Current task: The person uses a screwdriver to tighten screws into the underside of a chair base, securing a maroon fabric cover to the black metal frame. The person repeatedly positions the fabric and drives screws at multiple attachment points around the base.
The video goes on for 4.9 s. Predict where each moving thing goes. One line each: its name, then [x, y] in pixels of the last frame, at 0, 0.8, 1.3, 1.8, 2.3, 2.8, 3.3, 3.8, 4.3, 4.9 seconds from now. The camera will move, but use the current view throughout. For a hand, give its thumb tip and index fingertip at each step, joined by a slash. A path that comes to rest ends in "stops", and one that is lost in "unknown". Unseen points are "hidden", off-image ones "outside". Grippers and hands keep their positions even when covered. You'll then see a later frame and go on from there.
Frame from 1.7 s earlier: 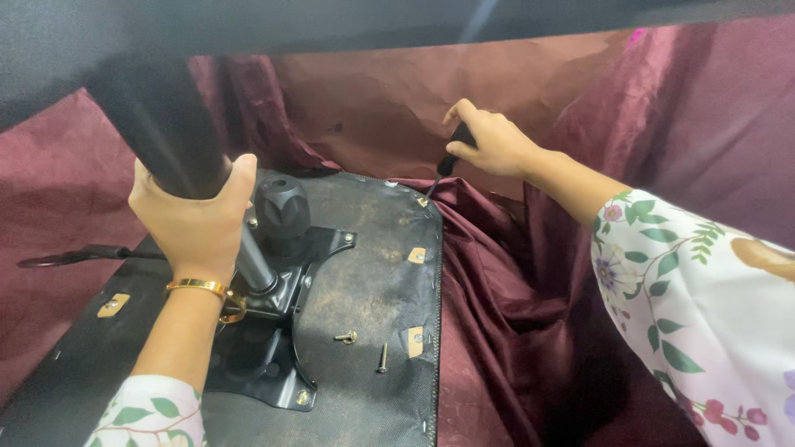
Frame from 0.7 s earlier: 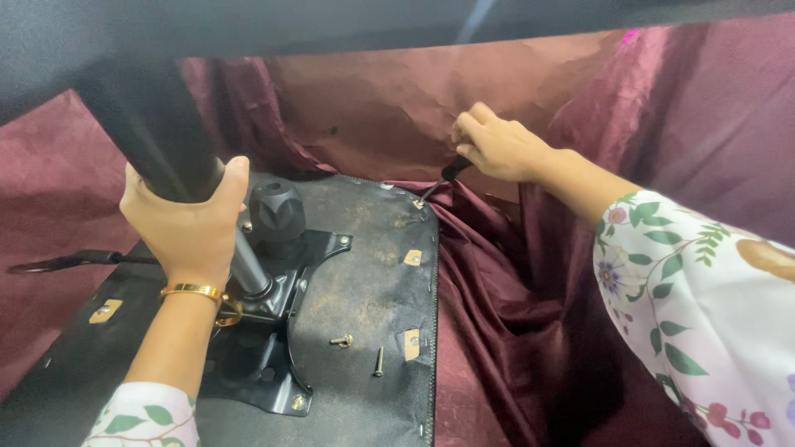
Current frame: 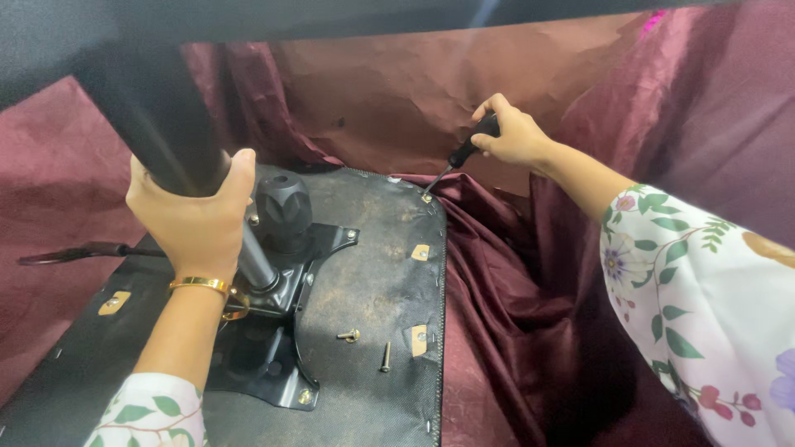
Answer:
black-handled screwdriver: [461, 154] [454, 155] [452, 156] [452, 148] [436, 152] [439, 148] [438, 151] [440, 150] [442, 154] [435, 156]
black swivel chair base with column: [134, 77] [152, 88] [146, 90] [143, 78] [168, 79] [150, 80] [160, 84] [160, 85] [156, 84] [153, 82]
left hand: [244, 155]/[205, 157] [250, 158]/[209, 158] [247, 156]/[206, 156] [248, 155]/[206, 153] [260, 151]/[216, 144] [249, 152]/[207, 149] stops
right hand: [477, 137]/[480, 118] [459, 133]/[467, 112] [458, 135]/[464, 114] [452, 121]/[469, 104] [422, 123]/[439, 107] [440, 118]/[451, 99] [438, 120]/[448, 97] [438, 119]/[452, 100] [445, 129]/[446, 106] [438, 131]/[435, 100]

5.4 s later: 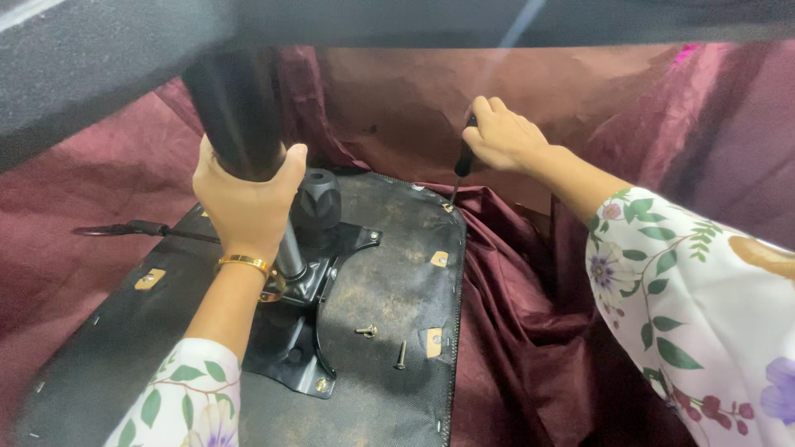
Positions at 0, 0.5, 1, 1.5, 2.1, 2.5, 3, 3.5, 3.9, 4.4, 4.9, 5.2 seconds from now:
black swivel chair base with column: [227, 75] [229, 78] [213, 78] [218, 76] [211, 71] [220, 74] [212, 72] [225, 77] [225, 77] [216, 70] [217, 68] [211, 71]
right hand: [467, 132]/[473, 119] [461, 136]/[486, 124] [491, 160]/[475, 127] [477, 128]/[486, 107] [479, 133]/[475, 117] [474, 136]/[472, 116] [478, 127]/[492, 109] [477, 127]/[479, 122] [457, 134]/[478, 124] [457, 141]/[463, 131] [468, 156]/[451, 113] [462, 161]/[481, 138]

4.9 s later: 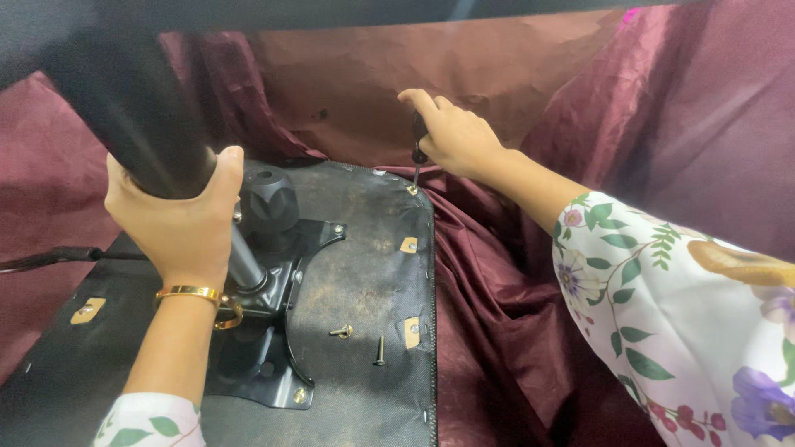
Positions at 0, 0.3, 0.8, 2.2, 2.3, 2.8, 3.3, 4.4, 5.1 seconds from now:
black-handled screwdriver: [419, 150] [424, 157] [428, 161] [435, 156] [435, 156] [437, 151] [434, 155] [442, 155] [434, 156]
black swivel chair base with column: [109, 67] [101, 71] [107, 72] [110, 79] [115, 84] [103, 75] [95, 74] [116, 77] [126, 86]
right hand: [427, 139]/[405, 95] [422, 146]/[439, 119] [422, 139]/[426, 126] [437, 143]/[444, 119] [432, 138]/[449, 116] [440, 128]/[454, 109] [441, 133]/[434, 106] [447, 130]/[460, 101] [437, 138]/[426, 113]

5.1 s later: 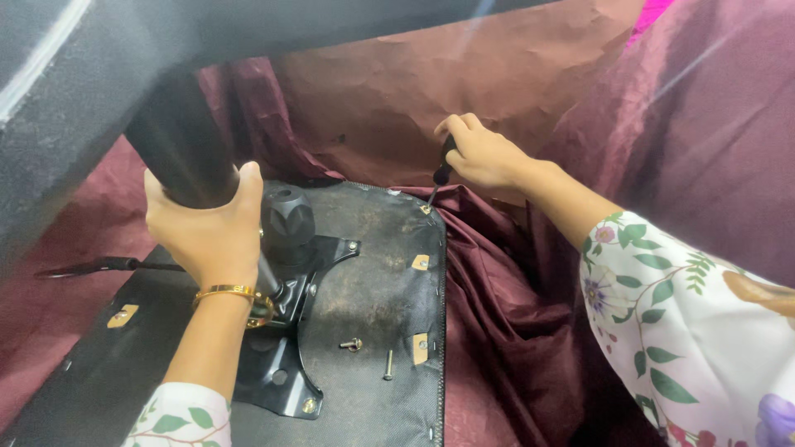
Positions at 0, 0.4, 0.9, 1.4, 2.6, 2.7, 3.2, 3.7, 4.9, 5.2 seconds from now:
black-handled screwdriver: [443, 171] [451, 177] [456, 172] [444, 168] [440, 164] [446, 165] [442, 163] [444, 164] [461, 219] [458, 306]
black swivel chair base with column: [165, 109] [164, 110] [165, 103] [152, 99] [155, 99] [156, 102] [150, 99] [158, 104] [165, 95] [160, 96]
left hand: [250, 163]/[203, 168] [250, 170]/[201, 167] [252, 170]/[203, 167] [247, 168]/[198, 167] [252, 165]/[203, 166] [251, 167]/[202, 169] [249, 169]/[196, 166] [251, 169]/[198, 164] [278, 202]/[208, 188] [359, 342]/[301, 295]
right hand: [446, 154]/[435, 131] [453, 143]/[479, 139] [458, 142]/[482, 138] [445, 145]/[455, 127] [434, 130]/[446, 120] [440, 128]/[454, 120] [449, 147]/[439, 116] [441, 139]/[448, 114] [464, 228]/[486, 216] [452, 337]/[475, 316]

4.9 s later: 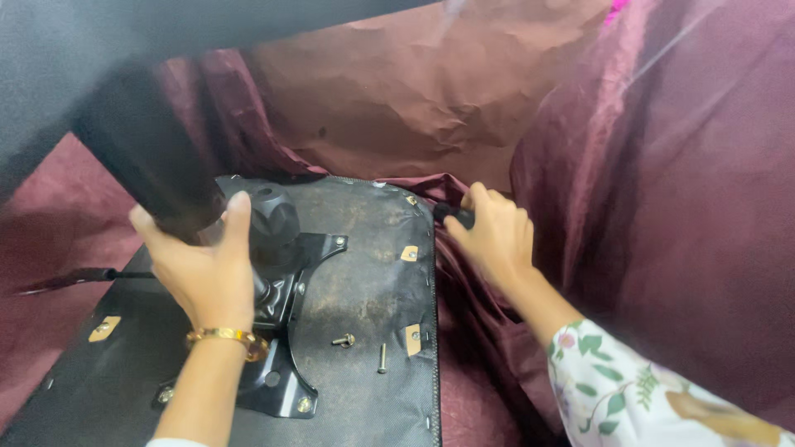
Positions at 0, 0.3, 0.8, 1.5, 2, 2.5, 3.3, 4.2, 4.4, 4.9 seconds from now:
black-handled screwdriver: [445, 212] [446, 299] [408, 332] [407, 328] [408, 326] [411, 328] [410, 330] stops
black swivel chair base with column: [122, 107] [116, 109] [116, 109] [116, 109] [116, 109] [116, 109] [125, 99] [131, 81] [132, 79] [106, 98]
left hand: [255, 208]/[180, 198] [348, 343]/[286, 300] [365, 401]/[330, 356] [317, 374]/[215, 349] [315, 374]/[221, 343] [260, 285]/[182, 244] [237, 195]/[183, 178] [230, 192]/[188, 206] [228, 200]/[194, 197] [225, 188]/[141, 188]
right hand: [448, 221]/[470, 208] [441, 330]/[464, 308] [415, 374]/[430, 338] [415, 369]/[429, 331] [417, 369]/[431, 328] [420, 369]/[433, 331] [418, 373]/[432, 330] [418, 376]/[432, 334] [420, 377]/[432, 335] [419, 377]/[433, 345]

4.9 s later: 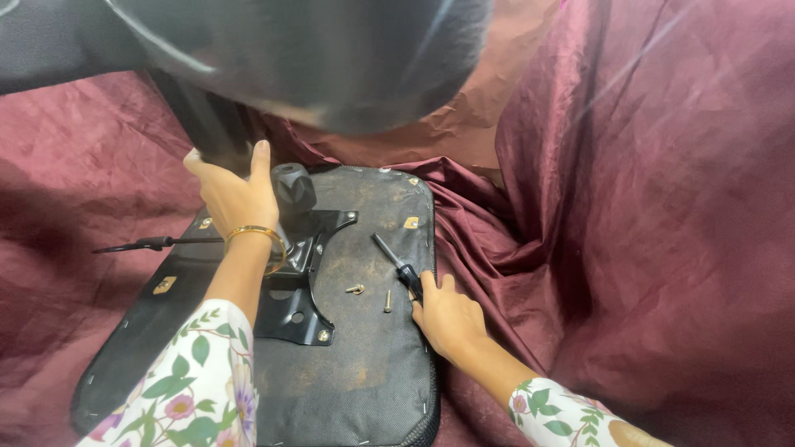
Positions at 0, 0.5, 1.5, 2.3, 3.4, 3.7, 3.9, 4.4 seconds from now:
black-handled screwdriver: [406, 273] [405, 274] [407, 275] [405, 275] [406, 236] [435, 169] [445, 152] [442, 151]
left hand: [263, 144]/[206, 145] [263, 133]/[198, 145] [264, 119]/[251, 107] [260, 111]/[235, 96] [269, 102]/[235, 94] [257, 117]/[211, 109] [254, 126]/[213, 118] [253, 128]/[210, 121]
right hand: [414, 307]/[427, 283] [412, 307]/[427, 285] [414, 309]/[429, 285] [414, 307]/[425, 286] [416, 250]/[428, 241] [443, 177]/[450, 160] [455, 156]/[456, 136] [453, 155]/[452, 135]

